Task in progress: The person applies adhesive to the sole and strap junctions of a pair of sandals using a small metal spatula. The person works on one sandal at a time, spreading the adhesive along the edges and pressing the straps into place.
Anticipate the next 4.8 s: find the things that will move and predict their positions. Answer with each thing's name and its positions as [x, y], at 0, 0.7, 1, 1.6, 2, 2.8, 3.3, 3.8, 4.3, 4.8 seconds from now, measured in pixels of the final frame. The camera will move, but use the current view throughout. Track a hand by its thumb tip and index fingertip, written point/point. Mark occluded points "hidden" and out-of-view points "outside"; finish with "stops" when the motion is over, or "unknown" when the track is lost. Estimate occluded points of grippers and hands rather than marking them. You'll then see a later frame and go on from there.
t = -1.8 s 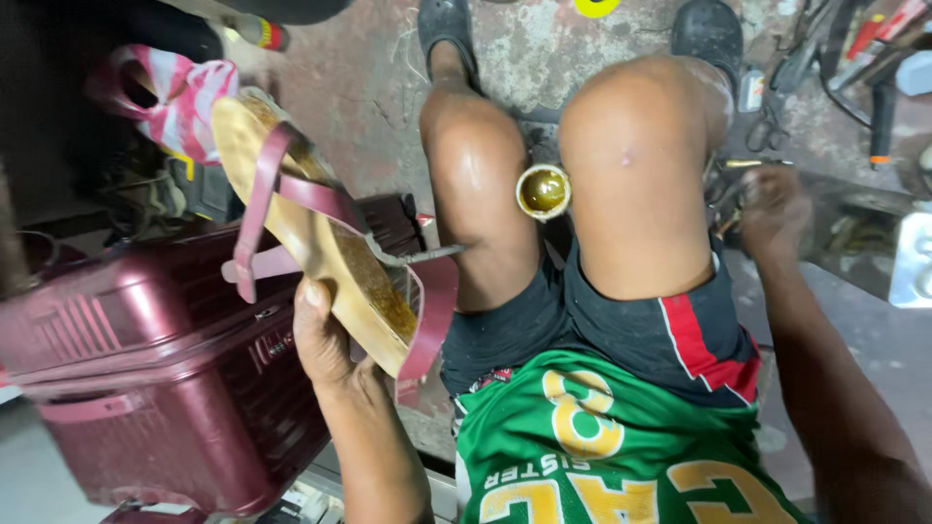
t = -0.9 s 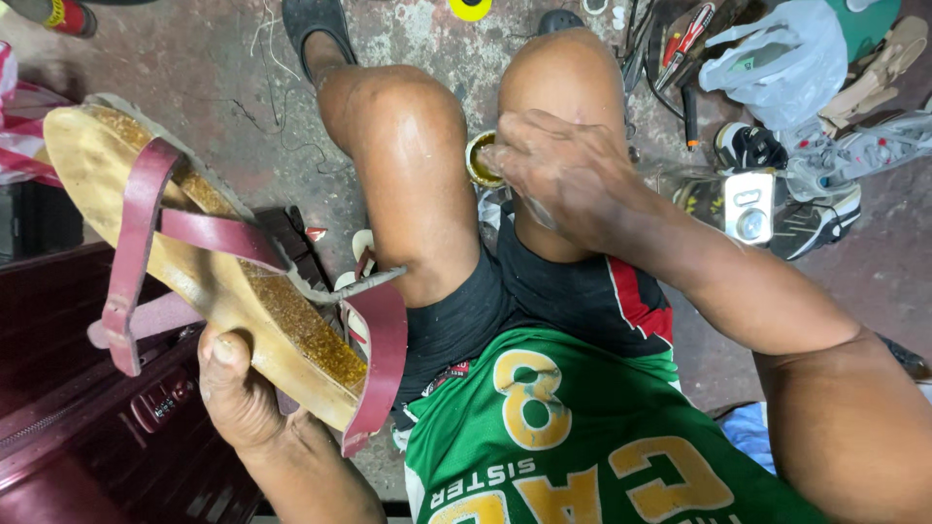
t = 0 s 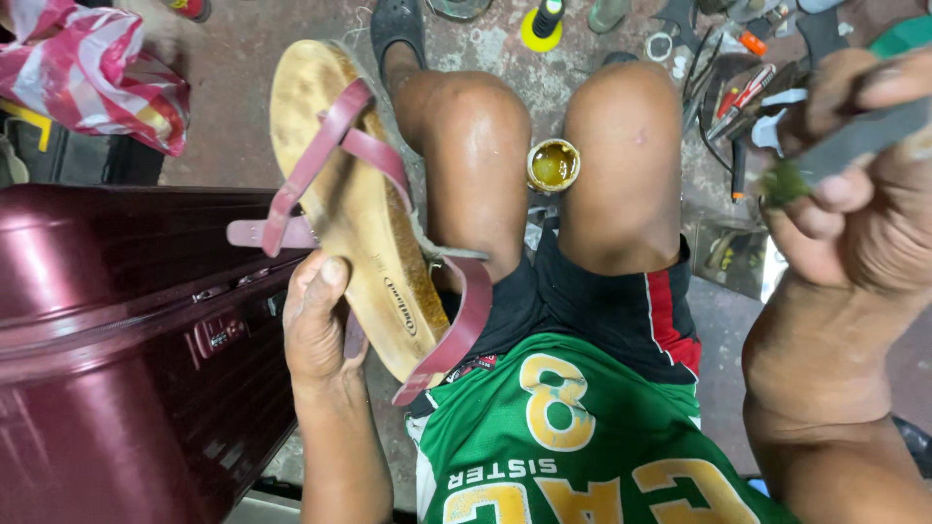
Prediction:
tan sandal with maroon straps: [357, 211] [395, 199] [393, 202] [368, 211] [375, 207] [381, 200] [377, 199] [378, 193] [394, 191] [413, 178]
small metal spatula: [852, 143] [469, 204] [441, 189] [444, 204] [454, 197] [456, 195] [454, 206] [463, 214] [477, 194] [494, 169]
left hand: [331, 268]/[363, 234] [368, 248]/[386, 236] [368, 249]/[382, 233] [346, 256]/[385, 230] [356, 258]/[386, 230] [360, 254]/[384, 231] [357, 254]/[380, 235] [360, 254]/[373, 247] [376, 249]/[387, 224] [396, 243]/[400, 240]
right hand: [804, 147]/[788, 122] [504, 216]/[491, 187] [472, 223]/[451, 190] [499, 233]/[457, 191] [493, 221]/[475, 189] [515, 215]/[501, 209] [510, 226]/[491, 216] [525, 237]/[505, 225] [532, 225]/[489, 181] [540, 190]/[517, 165]

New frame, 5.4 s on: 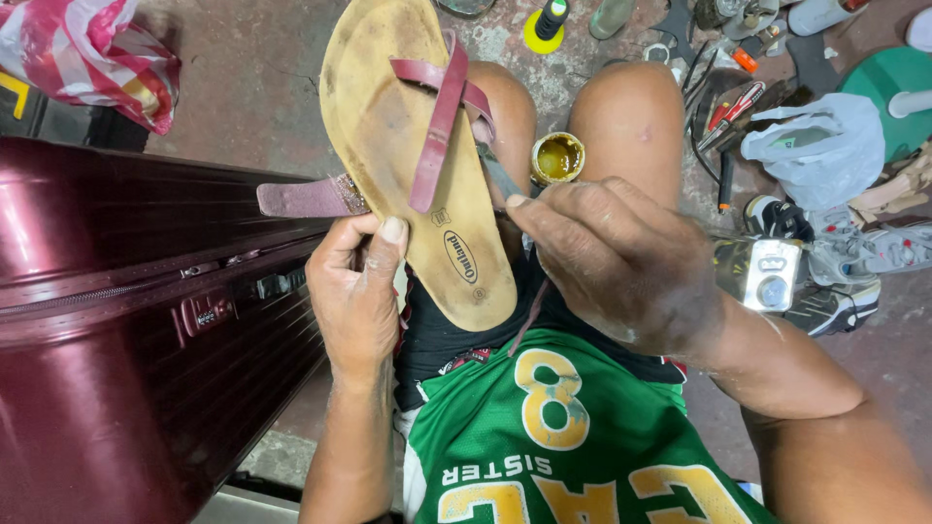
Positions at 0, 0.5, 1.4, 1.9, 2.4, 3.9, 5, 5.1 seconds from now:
tan sandal with maroon straps: [415, 157] [423, 157] [412, 159] [388, 163] [346, 181] [409, 160] [423, 156] [424, 156]
small metal spatula: [502, 180] [507, 175] [494, 177] [554, 204] [571, 159] [506, 161] stops
left hand: [395, 225]/[401, 229] [408, 224]/[406, 224] [395, 225]/[395, 231] [358, 221]/[377, 231] [306, 229]/[351, 203] [387, 226]/[404, 230] [408, 226]/[403, 222] [406, 226]/[400, 222]
right hand: [541, 238]/[516, 195] [554, 263]/[514, 198] [544, 265]/[501, 192] [623, 268]/[611, 232] [582, 166]/[577, 146] [535, 171]/[545, 154] [533, 253]/[510, 209] [533, 251]/[508, 204]

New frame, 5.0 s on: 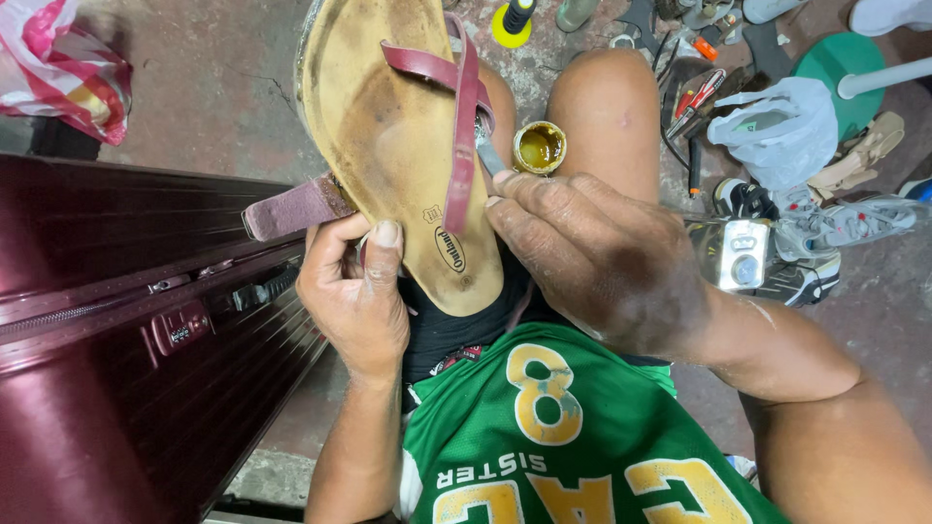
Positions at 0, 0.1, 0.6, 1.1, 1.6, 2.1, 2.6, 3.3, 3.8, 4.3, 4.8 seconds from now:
tan sandal with maroon straps: [402, 153] [403, 152] [401, 151] [377, 157] [382, 154] [369, 151] [387, 152] [393, 140] [389, 137] [383, 138] [374, 138]
small metal spatula: [491, 157] [491, 154] [492, 151] [540, 160] [500, 171] [473, 175] [475, 146] [475, 143] [475, 144] [467, 135] [468, 160]
left hand: [392, 226]/[385, 222] [390, 225]/[383, 222] [387, 224]/[385, 223] [351, 213]/[377, 226] [357, 214]/[379, 226] [349, 215]/[372, 230] [370, 218]/[382, 220] [382, 215]/[387, 215] [379, 215]/[382, 214] [373, 217]/[377, 219] [363, 216]/[370, 220]
right hand: [523, 245]/[498, 201] [524, 242]/[496, 195] [523, 229]/[498, 191] [592, 201]/[605, 162] [533, 188]/[539, 166] [516, 200]/[500, 173] [520, 183]/[505, 156] [480, 193]/[489, 173] [480, 190]/[495, 170] [474, 179]/[485, 160] [484, 216]/[495, 192]

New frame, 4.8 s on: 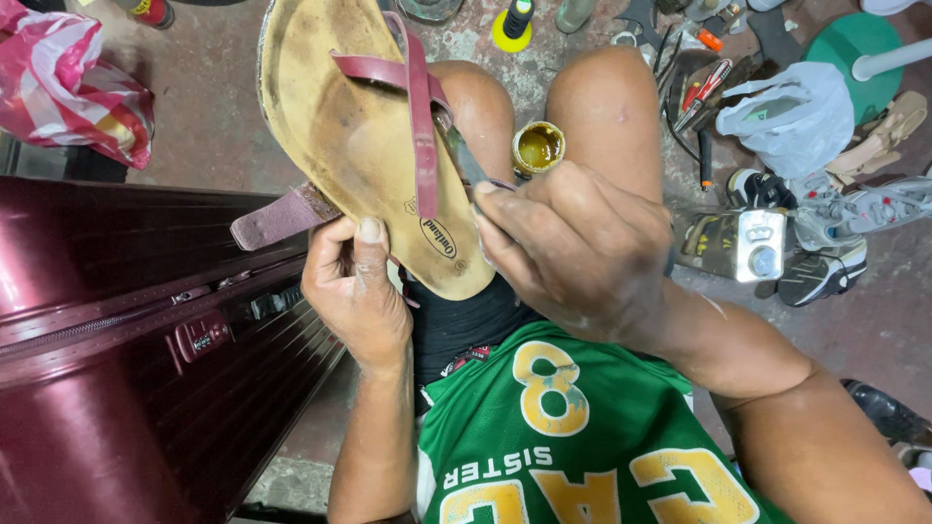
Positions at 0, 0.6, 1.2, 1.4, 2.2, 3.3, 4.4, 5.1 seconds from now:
tan sandal with maroon straps: [379, 146] [392, 150] [353, 164] [332, 156] [387, 155] [373, 149] [370, 175] [372, 220]
small metal spatula: [466, 160] [480, 156] [638, 113] [554, 142] [494, 160] [449, 149] [576, 53] [497, 73]
left hand: [371, 221]/[378, 225] [386, 227]/[379, 219] [330, 224]/[359, 235] [320, 232]/[343, 242] [373, 212]/[379, 213] [362, 223]/[370, 230] [360, 254]/[353, 243] [335, 248]/[375, 233]
right hand: [486, 214]/[493, 190] [474, 196]/[484, 170] [657, 134]/[666, 114] [559, 156]/[556, 131] [522, 207]/[535, 188] [454, 199]/[457, 180] [579, 91]/[547, 60] [455, 129]/[491, 110]

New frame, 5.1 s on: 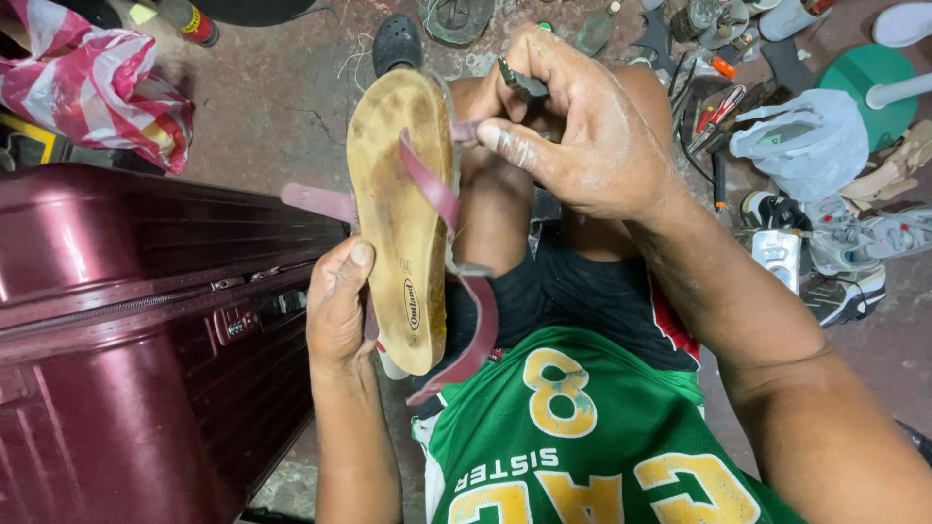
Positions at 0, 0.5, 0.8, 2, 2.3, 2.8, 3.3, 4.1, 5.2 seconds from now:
tan sandal with maroon straps: [399, 218] [367, 227] [319, 222] [343, 214] [328, 201] [314, 192] [317, 173] [397, 165] [375, 226]
small metal spatula: [524, 83] [468, 86] [401, 96] [408, 66] [429, 44] [402, 59] hidden hidden [485, 34]
left hand: [362, 246]/[398, 235] [348, 245]/[379, 222] [191, 293]/[171, 218] [202, 290]/[142, 260] [352, 275]/[306, 264] [359, 242]/[337, 213] [291, 231]/[258, 232] [351, 239]/[376, 208] [331, 258]/[375, 228]
right hand: [482, 134]/[516, 117] [434, 159]/[471, 139] [368, 164]/[407, 141] [389, 149]/[416, 127] [371, 109]/[406, 103] [350, 111]/[392, 93] [408, 54]/[387, 58] outside [462, 87]/[473, 65]

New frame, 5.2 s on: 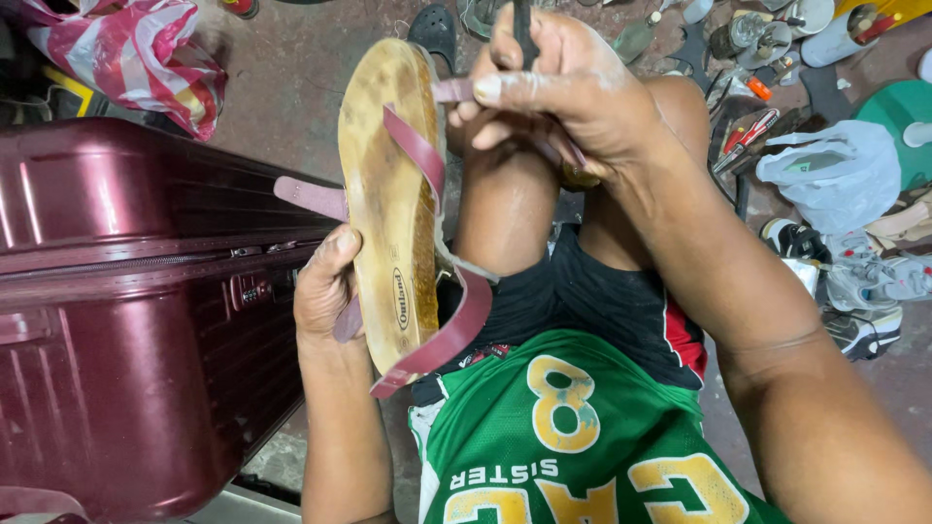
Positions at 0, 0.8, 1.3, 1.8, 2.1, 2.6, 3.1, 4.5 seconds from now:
tan sandal with maroon straps: [393, 211] [328, 246] [299, 229] [269, 221] [298, 224] [366, 244] [411, 246] [419, 240]
small metal spatula: [523, 32] [510, 193] [555, 172] [600, 152] [618, 145] [651, 132] [723, 159] [551, 115]
left hand: [346, 238]/[392, 214] [284, 281]/[340, 250] [268, 265]/[315, 222] [246, 263]/[291, 208] [271, 268]/[319, 223] [324, 262]/[385, 222] [356, 258]/[409, 240] [364, 253]/[412, 234]
right hand: [495, 82]/[508, 62] [685, 135]/[688, 131] [499, 216]/[491, 186] [590, 167]/[605, 143] [585, 187]/[578, 166] [681, 135]/[666, 120] [712, 181]/[705, 122] [570, 141]/[568, 98]

